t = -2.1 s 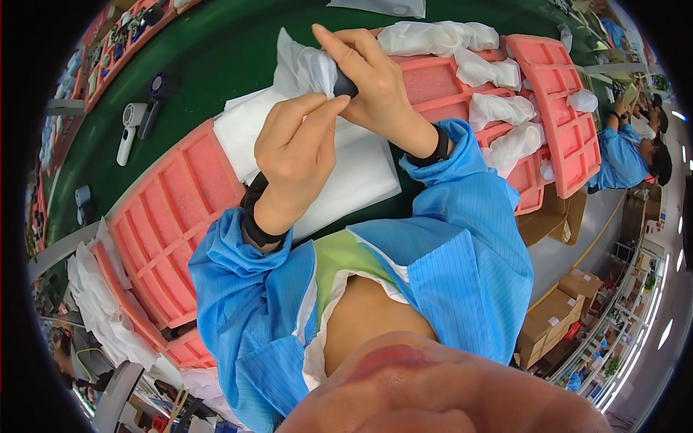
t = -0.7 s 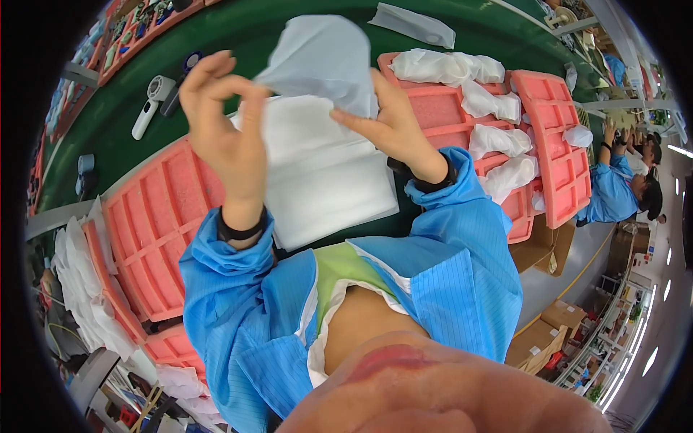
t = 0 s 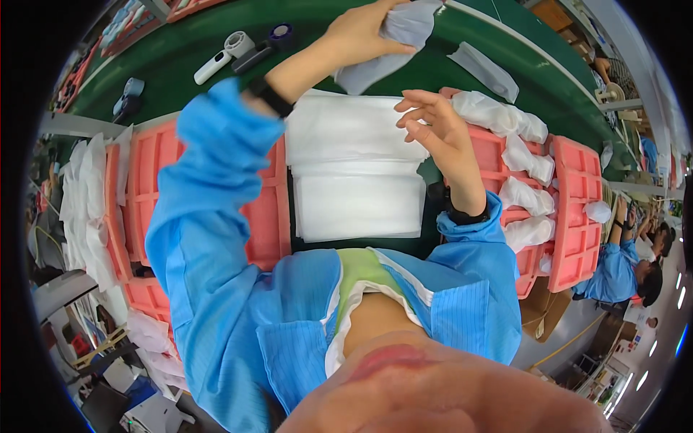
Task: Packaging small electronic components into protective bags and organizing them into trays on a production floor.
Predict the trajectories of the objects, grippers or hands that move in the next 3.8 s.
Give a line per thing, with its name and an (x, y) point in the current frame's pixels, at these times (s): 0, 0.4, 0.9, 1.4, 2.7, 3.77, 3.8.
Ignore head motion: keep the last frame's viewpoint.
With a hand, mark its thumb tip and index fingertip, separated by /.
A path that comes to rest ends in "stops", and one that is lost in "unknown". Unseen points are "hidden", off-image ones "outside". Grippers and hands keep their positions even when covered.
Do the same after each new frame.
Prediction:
dark gray handheld fan: (392, 39) (405, 47) (405, 47) hidden hidden hidden hidden
translucent white protective bag: (390, 45) (420, 50) stops
dark gray handheld fan: (265, 47) (265, 47) (330, 38) (489, 98) (451, 112) (395, 119) (397, 115)
translucent white protective bag: hidden hidden hidden (402, 128) (412, 93) (401, 109) (405, 105)
left hand: (409, 39)/(408, 6) (338, 38)/(332, 12) (308, 67)/(300, 59) (406, 107)/(403, 82) (425, 133)/(430, 124) (395, 130)/(393, 74) (395, 128)/(392, 71)
right hand: (408, 128)/(402, 96) (422, 116)/(419, 97) (421, 108)/(424, 89) (449, 95)/(483, 80) (409, 121)/(441, 74) (386, 144)/(405, 106) (379, 152)/(391, 113)

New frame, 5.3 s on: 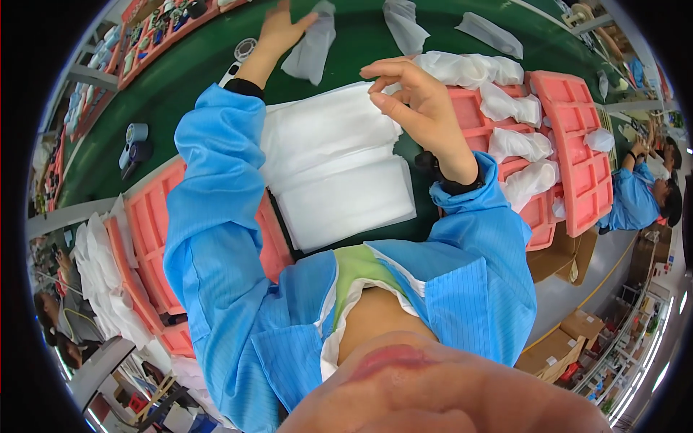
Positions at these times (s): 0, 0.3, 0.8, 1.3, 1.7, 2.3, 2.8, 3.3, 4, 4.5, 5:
white handheld fan: (240, 56) (244, 64) (374, 61) (441, 61) (444, 61) (357, 98) (387, 85) (316, 105) (340, 76) (294, 105) (99, 249)
translucent white protective bag: hidden hidden hidden (362, 110) (358, 108) (313, 79) (350, 75) (332, 97) (344, 71) (333, 66) (137, 179)
left hand: (302, 16)/outside (242, 63)/(220, 52) (322, 98)/(322, 69) (372, 114)/(360, 98) (355, 102)/(345, 100) (295, 80)/(307, 79) (369, 132)/(378, 104) (325, 126)/(305, 85) (323, 103)/(307, 99) (359, 105)/(347, 66) (166, 87)/(158, 65)
right hand: (377, 96)/(367, 71) (372, 101)/(360, 87) (373, 78)/(392, 38) (401, 67)/(435, 33) (416, 70)/(441, 29) (347, 121)/(353, 63) (361, 99)/(381, 49) (341, 124)/(347, 71) (352, 113)/(357, 78) (367, 135)/(346, 111) (367, 121)/(351, 101)

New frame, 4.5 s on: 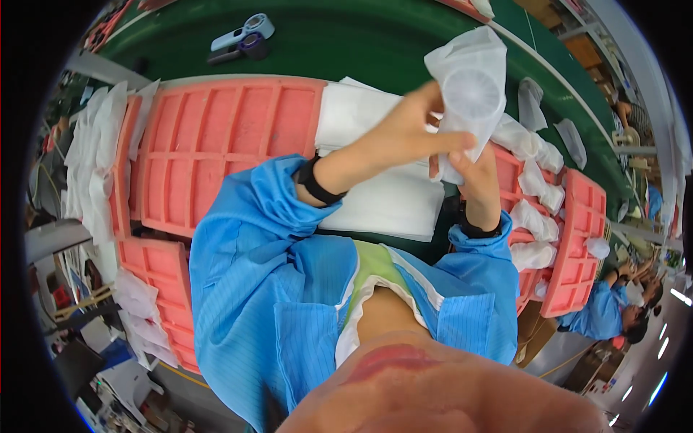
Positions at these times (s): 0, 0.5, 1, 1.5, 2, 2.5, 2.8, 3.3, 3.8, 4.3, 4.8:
white handheld fan: (468, 103) (305, 16) hidden hidden hidden hidden hidden hidden hidden hidden hidden
translucent white protective bag: (468, 89) (276, 45) (168, 96) (162, 118) stops
dark gray handheld fan: (243, 49) (243, 49) (243, 49) (261, 46) (454, 96) (505, 91) (461, 98) (462, 118) (499, 104) (507, 123) (493, 131)
translucent white protective bag: hidden hidden hidden hidden hidden hidden hidden hidden (425, 134) (429, 135) (444, 109)
left hand: (466, 129)/(465, 93) outside (171, 105)/(156, 102) (251, 60)/(252, 42) (416, 97)/(431, 69) (431, 121)/(439, 86) (468, 136)/(460, 100) (453, 123)/(462, 97) (425, 135)/(421, 125) (426, 132)/(423, 125) (431, 96)/(430, 97)
right hand: (450, 154)/(437, 125) (453, 143)/(447, 120) (455, 135)/(448, 126) (457, 138)/(452, 130) (444, 114)/(467, 88) (526, 104)/(514, 95) (488, 111)/(468, 89) (490, 132)/(474, 99) (507, 117)/(517, 102) (499, 132)/(527, 115) (472, 145)/(503, 110)

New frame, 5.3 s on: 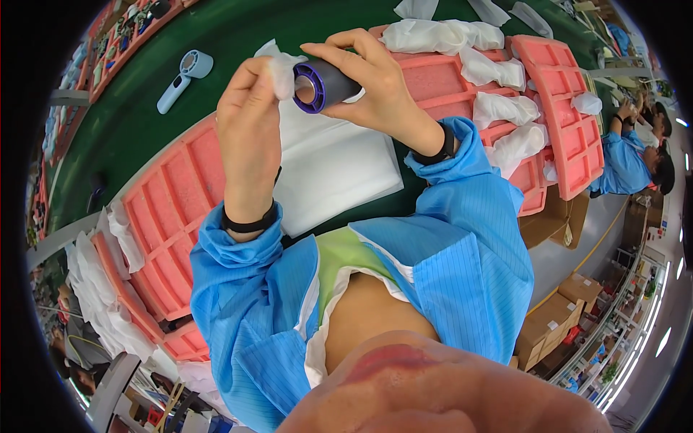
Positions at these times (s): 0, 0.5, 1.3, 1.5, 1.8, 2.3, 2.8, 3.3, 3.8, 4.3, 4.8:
dark gray handheld fan: (321, 84) (364, 56) (298, 74) (288, 75) (292, 79) (354, 16) (306, 5) hidden hidden hidden hidden
translucent white protective bag: (277, 67) (343, 46) (305, 51) (299, 63) (264, 84) (352, 14) (318, 5) stops
light blue handheld fan: (186, 78) (186, 78) (186, 78) (186, 78) (186, 78) (219, 50) (239, 54) (366, 23) (404, 23) (355, 57) (335, 66)
translucent white protective bag: hidden hidden hidden hidden hidden hidden hidden (330, 92) (333, 89) (302, 57) (308, 54)
left hand: (265, 69)/(278, 63) (345, 103)/(344, 60) (307, 85)/(282, 61) (324, 98)/(307, 85) (247, 59)/(236, 54) (221, 52)/(205, 39) (225, 83)/(219, 68) (307, 66)/(296, 39) (325, 88)/(317, 81) (287, 60)/(290, 59) (342, 104)/(352, 91)
right hand: (319, 98)/(306, 52) (334, 74)/(356, 22) (319, 91)/(327, 57) (316, 97)/(323, 66) (316, 120)/(308, 104) (352, 29)/(353, 25) (326, 62)/(326, 19) (362, 24)/outside (398, 23)/outside (334, 82)/(344, 27) (322, 82)/(319, 36)

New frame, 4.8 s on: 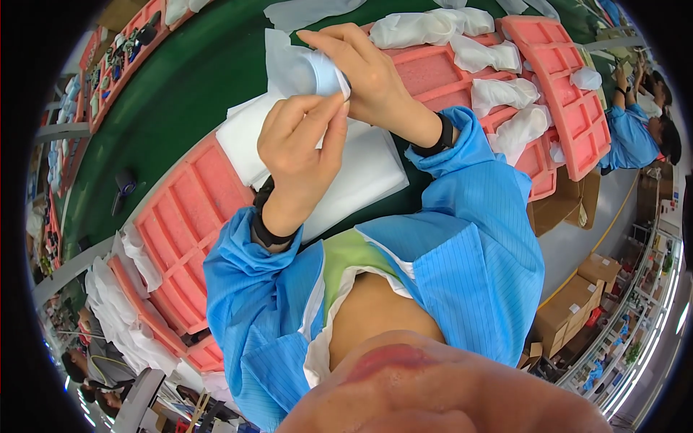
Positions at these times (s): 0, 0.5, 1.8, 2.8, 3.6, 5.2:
light blue handheld fan: (322, 74) (277, 95) (270, 103) (588, 78) hidden hidden
translucent white protective bag: (295, 65) (271, 77) (278, 95) (588, 78) hidden (558, 46)
dark gray handheld fan: (122, 188) (122, 188) (122, 188) (122, 188) (150, 154) (336, 17)
left hand: (335, 110)/(343, 96) (300, 91)/(270, 55) (216, 86)/(207, 86) (199, 67)/(203, 59) (142, 165)/(130, 158) (320, 94)/(312, 91)
right hand: (314, 89)/(304, 45) (317, 128)/(304, 65) (304, 135)/(297, 116) (542, 18)/(546, 16) outside (349, 31)/outside

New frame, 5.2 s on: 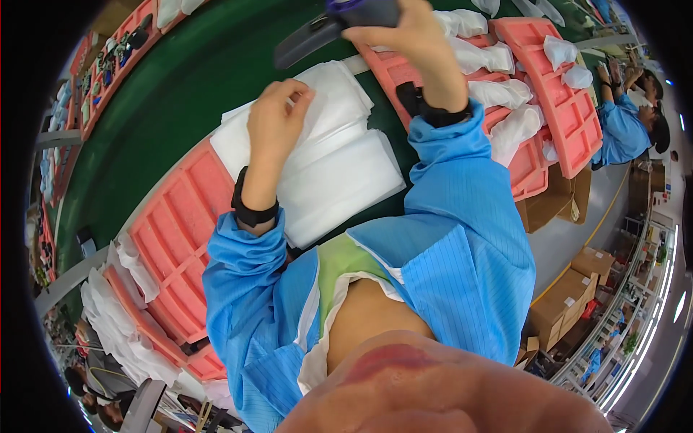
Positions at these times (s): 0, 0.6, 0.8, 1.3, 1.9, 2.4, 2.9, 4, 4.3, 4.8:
dark gray handheld fan: (338, 22) (295, 70) (288, 81) (307, 61) (288, 88) (273, 94) (287, 96) (281, 106) (277, 114) (266, 101)
translucent white protective bag: (323, 95) (252, 75) (255, 79) (276, 57) (255, 100) (244, 106) (266, 111) (286, 77) (281, 88) (269, 73)
left hand: (315, 98)/(307, 95) (238, 79)/(242, 75) (248, 84)/(249, 77) (283, 96)/(278, 67) (312, 108)/(274, 55) (305, 102)/(267, 67) (297, 105)/(270, 64) (240, 92)/(237, 83) (232, 99)/(222, 91) (290, 90)/(277, 82)
right hand: (347, 35)/outside (298, 92)/(287, 46) (292, 95)/(279, 51) (299, 87)/(296, 32) (296, 79)/(274, 63) (281, 111)/(270, 64) (289, 106)/(278, 69) (320, 93)/(303, 72) (317, 108)/(299, 83) (305, 87)/(298, 60)

